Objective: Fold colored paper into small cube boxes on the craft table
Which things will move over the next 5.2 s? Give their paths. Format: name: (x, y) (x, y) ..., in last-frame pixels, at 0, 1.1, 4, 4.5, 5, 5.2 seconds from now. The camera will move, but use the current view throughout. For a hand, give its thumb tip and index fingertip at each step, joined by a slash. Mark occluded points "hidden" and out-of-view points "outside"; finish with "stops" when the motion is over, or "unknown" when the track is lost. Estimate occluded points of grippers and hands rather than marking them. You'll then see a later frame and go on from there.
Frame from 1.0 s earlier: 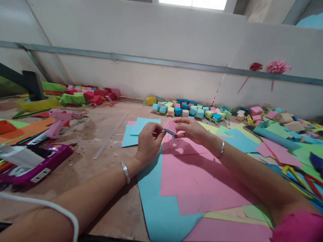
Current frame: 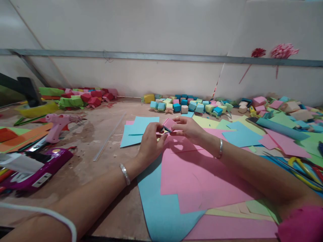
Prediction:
pink paper cube: (169, 124) (166, 105) (241, 103) stops
left hand: (165, 134)/(163, 130) (165, 142)/(171, 134) (169, 138)/(167, 134) (179, 152)/(179, 141) (179, 152)/(180, 146) (178, 149)/(178, 148)
right hand: (171, 129)/(169, 124) (166, 109)/(166, 103) (255, 90)/(257, 88) (288, 207)/(272, 183) (303, 226)/(281, 204) (260, 171)/(245, 160)

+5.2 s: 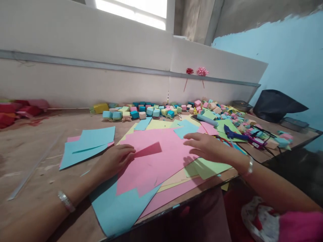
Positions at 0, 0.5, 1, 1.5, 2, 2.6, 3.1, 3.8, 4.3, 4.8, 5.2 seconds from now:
pink square paper sheet: (143, 143) (137, 137) (141, 130) (134, 143) (136, 140) (139, 136) (138, 137) (143, 137) (139, 138) (142, 146) (140, 147)
left hand: (135, 155)/(136, 154) (119, 141)/(117, 150) (120, 139)/(119, 140) (127, 151)/(123, 134) (128, 150)/(121, 148) (125, 146)/(120, 147) (128, 148)/(122, 143) (128, 150)/(127, 152) (126, 147)/(123, 152) (130, 159)/(131, 158) (130, 159)/(131, 160)
right hand: (190, 152)/(181, 148) (154, 136)/(153, 133) (157, 132)/(158, 134) (155, 139)/(152, 140) (152, 142)/(154, 141) (155, 139)/(156, 129) (155, 139)/(153, 139) (155, 137)/(159, 141) (155, 139)/(156, 141) (158, 144)/(157, 144) (150, 156)/(145, 157)

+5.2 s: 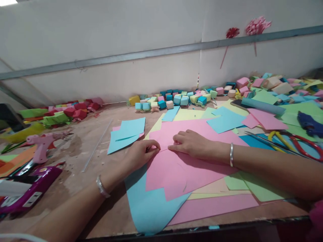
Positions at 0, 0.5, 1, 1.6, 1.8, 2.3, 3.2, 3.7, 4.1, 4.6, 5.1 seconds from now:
pink square paper sheet: (167, 138) (171, 136) (169, 138) (172, 129) (174, 128) (176, 126) (166, 130) (168, 137) (173, 126) (173, 123) (173, 130)
left hand: (158, 150)/(160, 151) (160, 149)/(169, 146) (144, 149)/(146, 157) (158, 133)/(162, 118) (157, 132)/(166, 122) (157, 127)/(157, 118) (159, 129)/(158, 125) (159, 126)/(155, 124) (160, 127)/(155, 121) (164, 133)/(166, 126) (168, 130)/(166, 129)
right hand: (178, 149)/(173, 149) (195, 148)/(197, 151) (195, 147)/(196, 151) (185, 136)/(179, 122) (179, 133)/(180, 112) (193, 116)/(190, 119) (183, 133)/(180, 135) (184, 134)/(181, 136) (192, 122)/(188, 123) (189, 121)/(190, 121) (188, 127)/(185, 121)

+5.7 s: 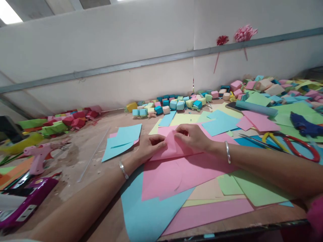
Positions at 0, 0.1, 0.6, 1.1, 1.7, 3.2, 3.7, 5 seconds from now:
pink square paper sheet: (172, 147) (172, 147) (176, 146) (181, 132) (182, 129) (190, 139) (190, 139) (192, 139)
left hand: (168, 143)/(168, 143) (169, 144)/(168, 145) (171, 147)/(171, 146) (165, 135)/(163, 138) (167, 137)/(167, 138) (184, 141)/(184, 142) (186, 141)/(184, 141) (184, 150)/(194, 149)
right hand: (176, 134)/(176, 137) (177, 133)/(177, 136) (178, 132)/(177, 135) (182, 118)/(180, 120) (188, 112)/(185, 116) (187, 131)/(187, 131) stops

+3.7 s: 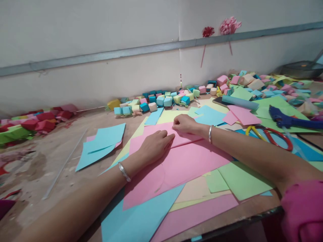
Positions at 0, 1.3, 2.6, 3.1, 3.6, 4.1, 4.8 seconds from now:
left hand: (173, 141)/(172, 141) (171, 150)/(182, 148) (201, 151)/(204, 144) (198, 149)/(204, 142) (194, 148)/(194, 144) (199, 154)/(203, 146) (170, 160)/(162, 159)

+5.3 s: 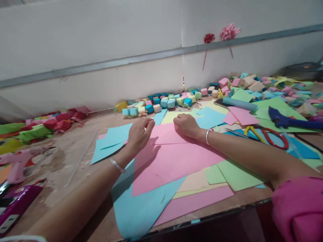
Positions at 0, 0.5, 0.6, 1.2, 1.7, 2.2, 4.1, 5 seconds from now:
pink square paper sheet: (173, 136) (175, 126) (174, 125) (171, 121) (167, 118) (166, 120) (167, 119) (168, 125)
left hand: (152, 123)/(154, 125) (162, 132)/(156, 118) (160, 132)/(154, 117) (156, 128)/(157, 128) (152, 124)/(151, 127) (157, 127)/(158, 127) unknown
right hand: (177, 124)/(177, 126) (181, 111)/(178, 113) (181, 111)/(179, 113) (177, 117)/(177, 115) (179, 114)/(181, 115) (176, 113)/(180, 114) (179, 114)/(184, 116) (177, 114)/(180, 118)

